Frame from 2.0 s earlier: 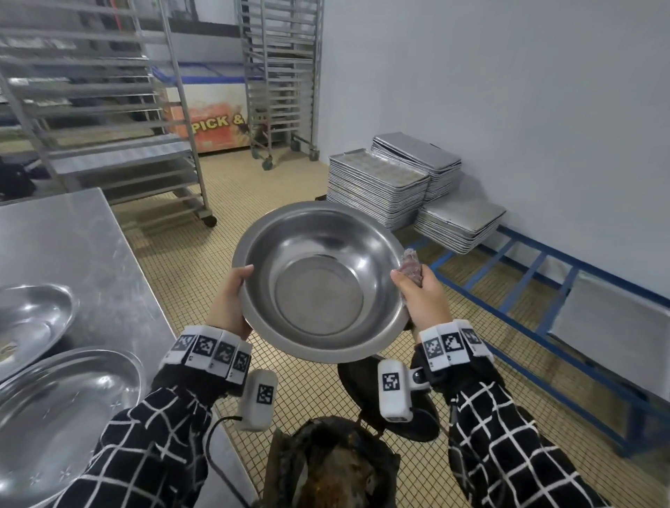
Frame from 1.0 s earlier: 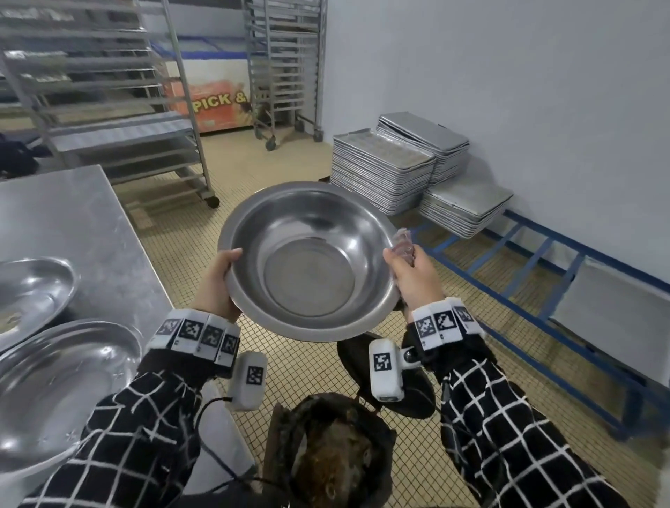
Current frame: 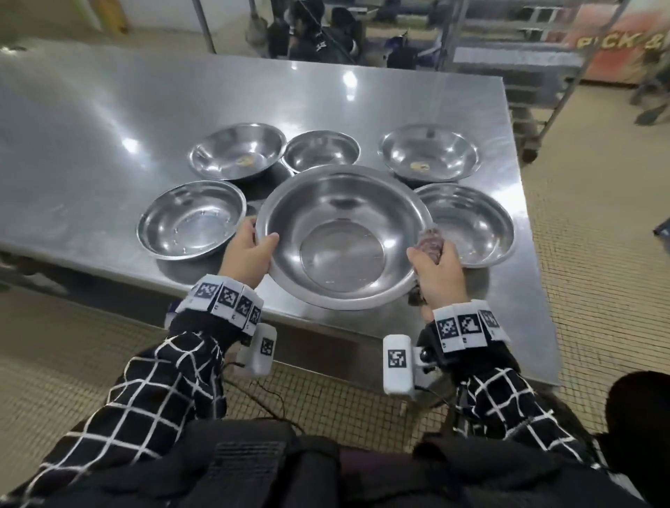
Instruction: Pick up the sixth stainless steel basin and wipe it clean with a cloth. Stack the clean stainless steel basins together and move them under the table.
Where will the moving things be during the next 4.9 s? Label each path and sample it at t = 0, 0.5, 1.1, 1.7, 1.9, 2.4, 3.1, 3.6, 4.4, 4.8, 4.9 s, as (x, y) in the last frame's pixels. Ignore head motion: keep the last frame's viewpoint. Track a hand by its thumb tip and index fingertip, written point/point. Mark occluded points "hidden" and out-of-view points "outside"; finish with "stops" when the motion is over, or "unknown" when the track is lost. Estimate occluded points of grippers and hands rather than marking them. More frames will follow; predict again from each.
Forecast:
large steel basin: (344, 237) (335, 249) (340, 253) (344, 274) stops
pinkish-grey cloth: (429, 246) (401, 253) (395, 289) hidden hidden hidden hidden hidden (399, 276) stops
steel basin with sticker: (238, 152) (238, 152) (238, 152) (238, 152) (238, 152) (242, 158) (270, 115) (322, 213) (329, 247) (333, 266) (333, 266)
left hand: (272, 235)/(271, 224) (255, 250)/(254, 228) (255, 239)/(251, 224) (198, 163)/(200, 161) (188, 162)/(189, 170) (199, 172)/(197, 183) (205, 116)/(205, 135) (238, 204)/(230, 225) (307, 187)/(302, 198) (394, 159)/(391, 170) (401, 160)/(399, 167)
right hand: (407, 249)/(417, 245) (374, 247)/(385, 247) (394, 258)/(398, 249) (295, 146)/(290, 144) (278, 147)/(279, 155) (283, 143)/(290, 146) (319, 94)/(324, 108) (370, 200)/(378, 218) (408, 191)/(413, 201) (474, 157)/(476, 160) (476, 160)/(479, 163)

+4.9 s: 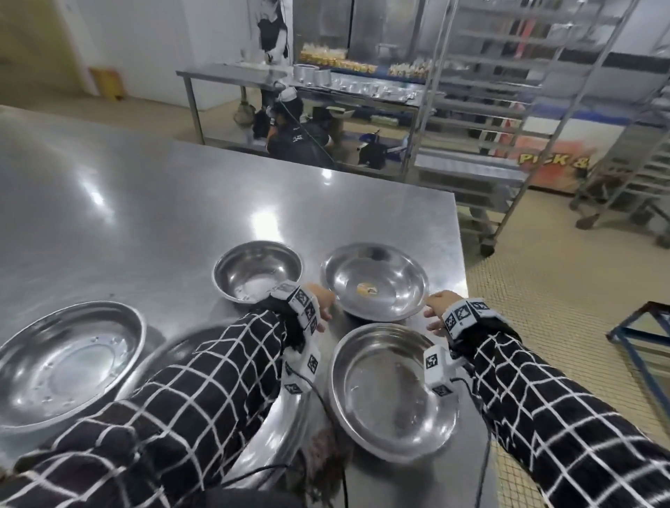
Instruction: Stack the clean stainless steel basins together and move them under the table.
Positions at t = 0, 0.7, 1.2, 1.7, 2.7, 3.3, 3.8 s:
steel basin with sticker: (374, 282) (375, 274) (347, 268) (240, 360) (209, 407) (217, 427) (217, 427)
medium steel basin: (65, 364) (65, 364) (65, 364) (65, 364) (65, 364) (60, 363) (85, 319)
left hand: (337, 303)/(334, 311) (338, 286)/(333, 293) (287, 283)/(285, 287) (139, 378)/(134, 370) (95, 386)/(101, 367) outside outside
right hand: (422, 302)/(426, 302) (421, 286)/(426, 283) (404, 293)/(410, 288) (294, 410)/(298, 406) (233, 388)/(241, 368) (128, 339)/(147, 328) (155, 313)/(162, 295)

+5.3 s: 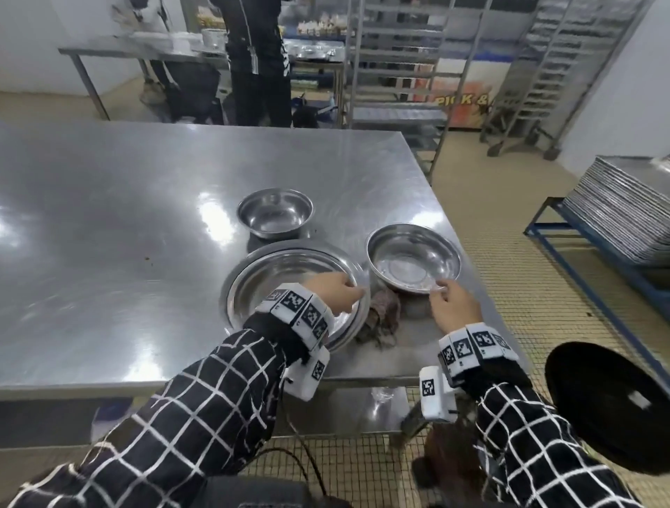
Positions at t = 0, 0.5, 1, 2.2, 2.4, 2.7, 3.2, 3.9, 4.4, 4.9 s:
large steel basin: (293, 299) (293, 299) (293, 299) (293, 299) (293, 299) (293, 299) (293, 299) (293, 299) (293, 299) (298, 354)
medium steel basin: (412, 258) (412, 258) (412, 251) (290, 300) (298, 305) (298, 305) (298, 305) (298, 305) hidden hidden
small steel basin: (275, 213) (275, 213) (275, 213) (275, 213) (275, 213) (275, 213) (275, 212) (284, 226) (295, 296) (294, 347)
left hand: (368, 288)/(359, 300) (411, 285)/(411, 295) (399, 261)/(401, 281) (242, 306)/(235, 335) (228, 265)/(226, 284) (229, 213)/(218, 213) (247, 219)/(238, 224) (233, 233)/(231, 254) (246, 304)/(222, 319) (239, 360)/(215, 379)
right hand: (439, 290)/(439, 280) (473, 267)/(469, 284) (460, 259)/(468, 268) (347, 276)/(366, 286) (340, 229)/(349, 243) (313, 199)/(317, 208) (305, 213)/(312, 216) (327, 212)/(336, 224) (338, 279)/(355, 259) (345, 330)/(365, 311)

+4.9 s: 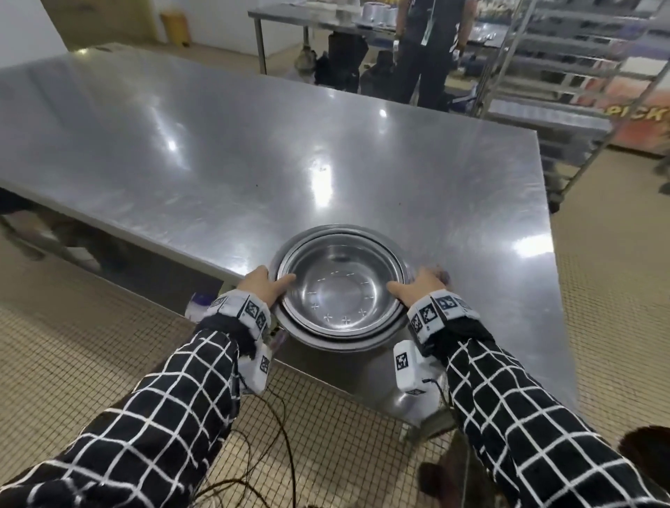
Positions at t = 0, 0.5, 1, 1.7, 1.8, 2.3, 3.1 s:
large steel basin: (341, 290) (304, 386) (337, 443) (359, 388) (361, 383) (365, 378) (369, 368)
small steel basin: (340, 285) (299, 382) (335, 440) (359, 387) (361, 382) (365, 378) (369, 368)
left hand: (295, 276)/(273, 284) (240, 365)/(223, 364) (290, 417)/(267, 419) (343, 374)/(327, 368) (342, 370)/(327, 366) (344, 376)/(329, 357) (346, 382)/(342, 352)
right hand: (389, 288)/(416, 283) (351, 388)/(381, 393) (382, 451)/(408, 456) (383, 387)/(394, 396) (384, 383)/(394, 393) (389, 384)/(402, 378) (371, 393)/(389, 376)

